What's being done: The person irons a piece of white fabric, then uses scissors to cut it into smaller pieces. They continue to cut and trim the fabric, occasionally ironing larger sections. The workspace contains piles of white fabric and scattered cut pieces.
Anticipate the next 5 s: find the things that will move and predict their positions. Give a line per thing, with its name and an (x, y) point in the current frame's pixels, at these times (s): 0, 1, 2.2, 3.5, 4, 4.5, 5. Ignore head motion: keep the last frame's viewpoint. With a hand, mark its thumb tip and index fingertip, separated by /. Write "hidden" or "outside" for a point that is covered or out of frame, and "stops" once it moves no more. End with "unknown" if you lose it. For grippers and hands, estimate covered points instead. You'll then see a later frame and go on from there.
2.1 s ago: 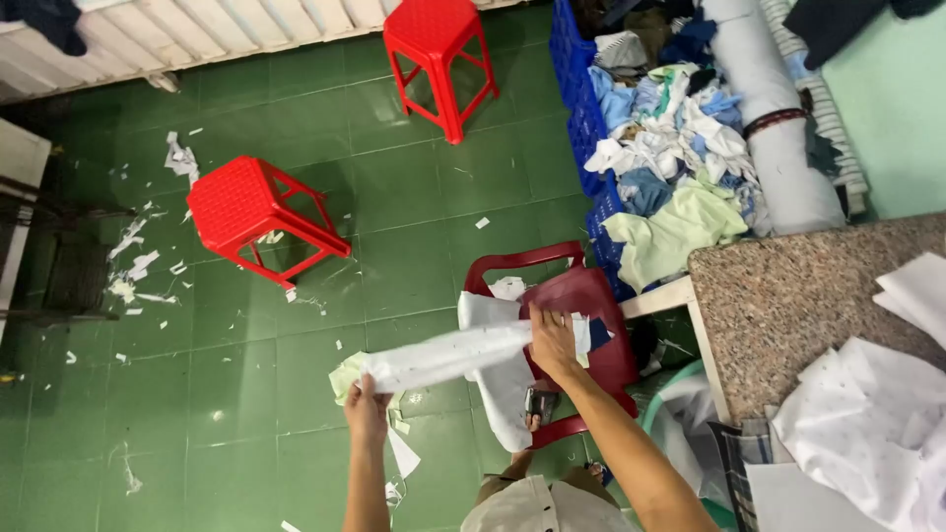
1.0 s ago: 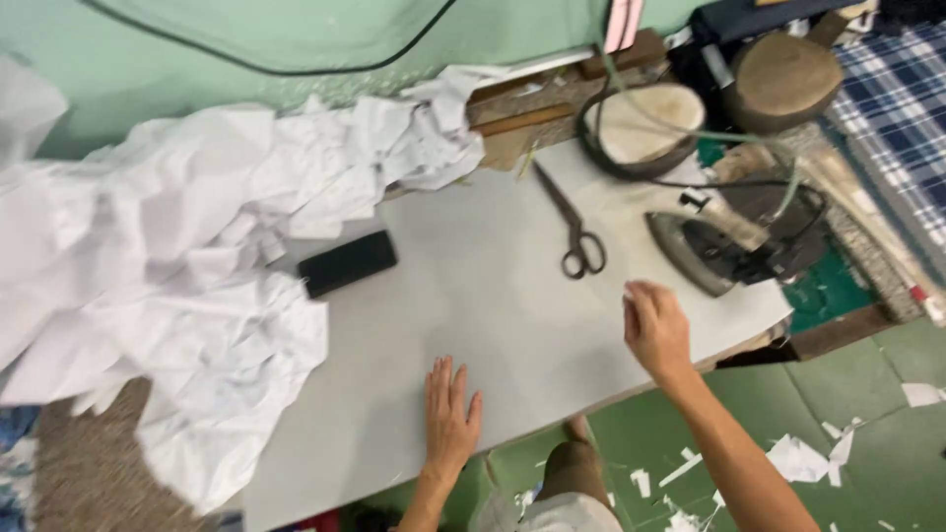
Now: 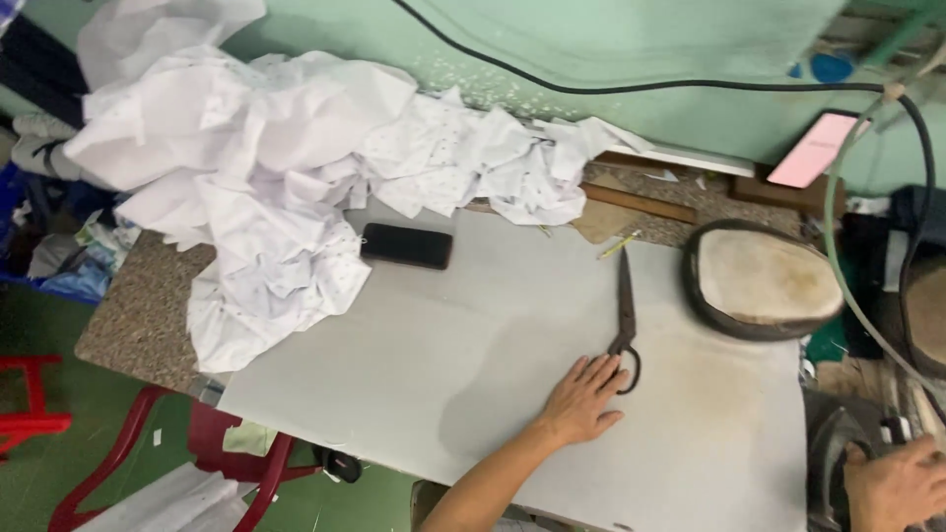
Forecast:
long white fabric strip: hidden hidden hidden hidden hidden (140, 231) (414, 322)
large heap of white fabric: (229, 133) (229, 133) (271, 134) (294, 107) (285, 101) (323, 141) (316, 150)
small crumpled dotted white garment: (273, 288) (186, 283) (216, 296) (202, 296) (218, 307) stops
left hand: (622, 413)/(627, 371) (219, 321)/(200, 304) (270, 322)/(248, 295) (177, 267)/(187, 244) (290, 199)/(290, 201) (36, 276)/(65, 301) (461, 342)/(453, 321)
right hand: (851, 448)/(925, 447) (248, 306)/(247, 301) (392, 153)/(395, 192) (367, 138)/(355, 113) (321, 127)/(309, 94) (285, 240)/(296, 169) (599, 365)/(636, 346)

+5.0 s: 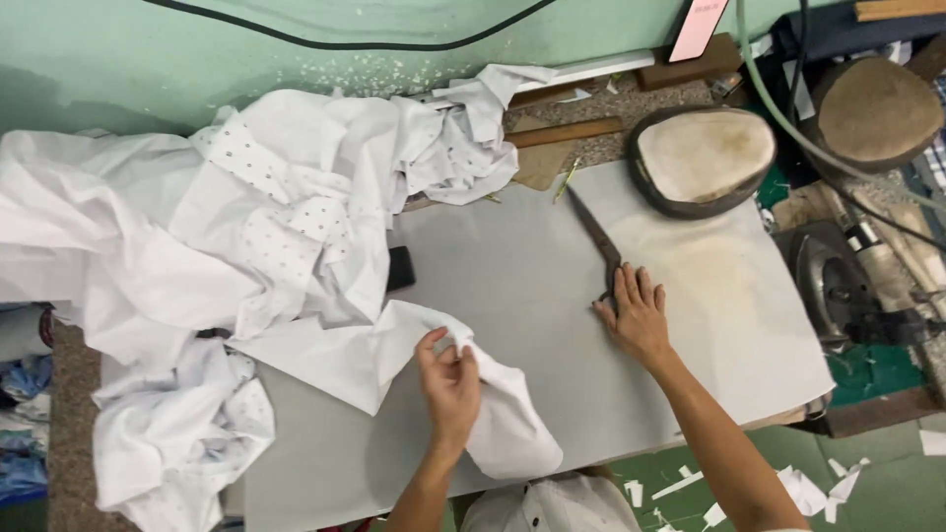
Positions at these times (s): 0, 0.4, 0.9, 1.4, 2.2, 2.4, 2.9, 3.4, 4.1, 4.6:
long white fabric strip: (414, 355) (506, 342) (531, 344) (596, 331) (551, 210) (567, 242) (567, 263) (470, 267) (498, 278) (509, 282)
left hand: (469, 351)/(452, 335) (626, 382)/(622, 362) (506, 398)/(484, 360) (477, 368)/(486, 354) (659, 457)/(644, 401) (575, 478)/(571, 453) (527, 386)/(526, 359) (454, 340)/(433, 315) (502, 362)/(487, 334) (516, 336)/(498, 301)
right hand: (595, 303)/(618, 269) (702, 318)/(711, 304) (673, 357)/(662, 349) (837, 324)/(841, 323) (617, 326)/(631, 343) (504, 427)/(521, 410) (569, 352)/(569, 348) (503, 424)/(513, 386) (517, 360)/(543, 324) (613, 408)/(612, 377)

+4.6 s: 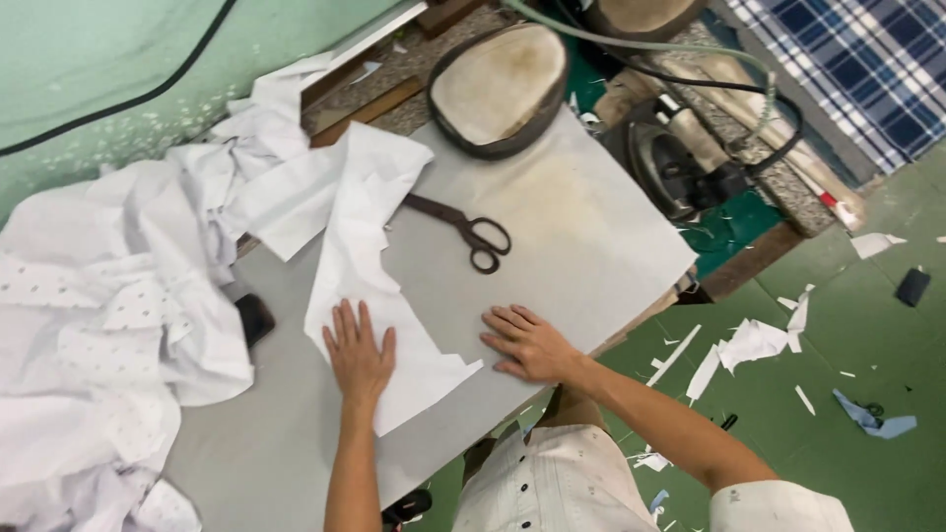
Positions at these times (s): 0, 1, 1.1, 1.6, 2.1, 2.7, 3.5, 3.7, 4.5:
steam iron: (677, 163) (683, 164) (685, 165) (464, 368) (372, 441) (442, 385) (670, 207) (668, 155) (669, 168)
left hand: (392, 330)/(363, 304) (462, 390)/(418, 373) (445, 417)/(409, 395) (311, 479)/(270, 471) (294, 478)/(256, 472) (416, 395)/(383, 367) (521, 321)/(482, 296) (526, 316)/(488, 292) (516, 324)/(486, 302)
right hand: (488, 366)/(482, 336) (677, 134)/(689, 131) (677, 136)/(702, 137) (439, 358)/(469, 333) (339, 445)/(362, 414) (417, 371)/(445, 368) (659, 169)/(685, 175) (660, 111)/(688, 117) (483, 242)/(465, 224)

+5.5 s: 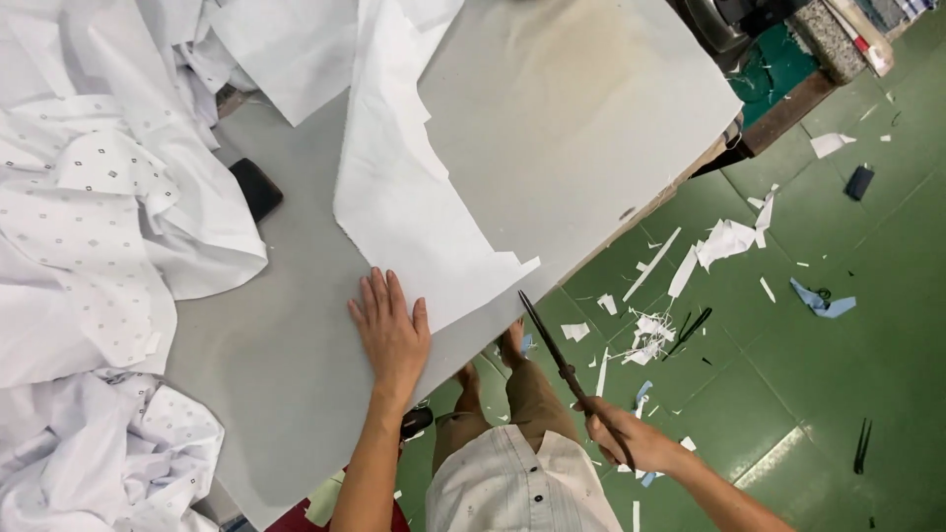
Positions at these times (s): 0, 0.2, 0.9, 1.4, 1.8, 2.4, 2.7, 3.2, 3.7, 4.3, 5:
large black scissors: (568, 372) (539, 354) (516, 342) (517, 341) (518, 339) (536, 249) (481, 223) (494, 203) (551, 208) (538, 221) (515, 237)
left hand: (420, 301)/(388, 272) (415, 303)/(393, 275) (412, 302)/(395, 276) (412, 301)/(394, 276) (413, 301)/(394, 275) (405, 299)/(383, 276) (395, 305)/(357, 295) (477, 364)/(453, 393) (523, 262)/(484, 285) stops
right hand: (584, 425)/(571, 410) (559, 399)/(538, 401) (521, 380)/(508, 368) (524, 379)/(513, 383) (522, 377)/(512, 393) (553, 303)/(555, 291) (527, 246)/(539, 241) (543, 200)/(548, 199) (594, 182)/(604, 193) (585, 209)/(596, 203) (560, 224)/(571, 218)

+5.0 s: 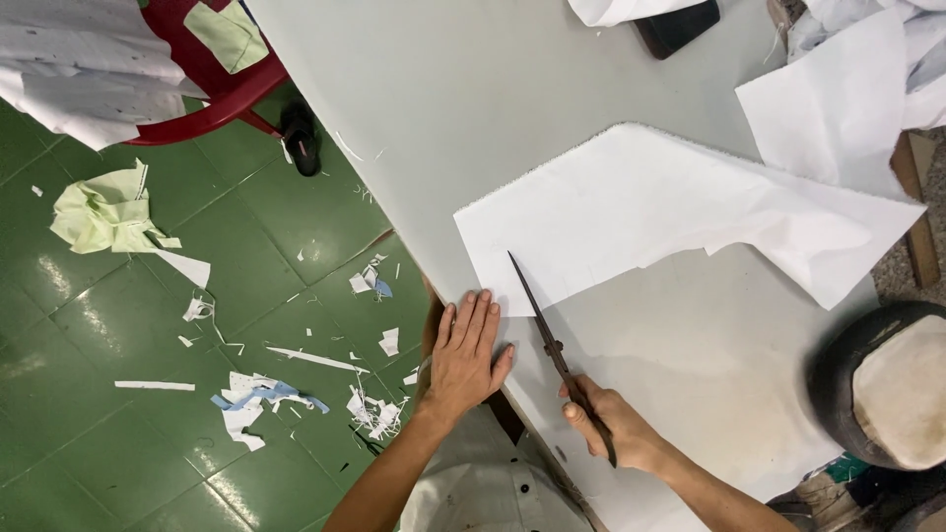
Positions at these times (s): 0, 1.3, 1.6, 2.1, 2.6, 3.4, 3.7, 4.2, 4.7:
large black scissors: (553, 347) (543, 346) (560, 371) (538, 336) (536, 331) (535, 318) (526, 299) (529, 300) (599, 337)
left hand: (513, 345)/(496, 303) (487, 263)/(468, 249) (516, 288)/(486, 229) (513, 287)/(483, 229) (512, 284)/(482, 229) (512, 284)/(482, 228) (504, 282)/(482, 229) (502, 280)/(482, 229) (482, 234)/(471, 236)
right hand: (565, 404)/(559, 405) (539, 410)/(554, 403) (562, 433)/(575, 433) (538, 402)/(535, 390) (537, 388)/(537, 391) (536, 373)/(538, 376) (523, 352)/(528, 357) (526, 357)/(536, 366) (582, 413)/(577, 391)

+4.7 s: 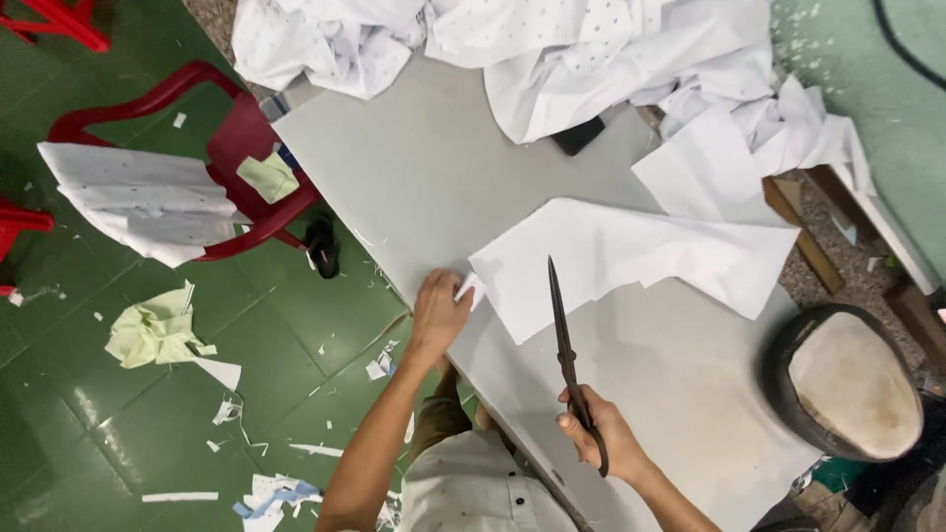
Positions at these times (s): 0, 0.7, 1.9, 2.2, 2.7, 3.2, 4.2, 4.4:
large black scissors: (566, 356) (480, 431) (584, 300) (576, 310) (455, 386) (462, 382) (552, 345) (600, 321)
small white fabric rectangle: (470, 287) (401, 268) (461, 334) (428, 312) (404, 272) (404, 282) (469, 342) (498, 382)
left hand: (468, 290)/(460, 293) (402, 271)/(399, 256) (436, 355)/(461, 356) (434, 328)/(443, 314) (411, 287)/(418, 273) (415, 296)/(422, 281) (464, 365)/(475, 364) (486, 402)/(487, 395)
right hand: (559, 416)/(559, 407) (507, 505)/(472, 474) (481, 361)/(523, 337) (499, 364)/(516, 343) (440, 480)/(439, 420) (440, 460)/(447, 432) (496, 415)/(515, 383) (516, 379)/(546, 355)

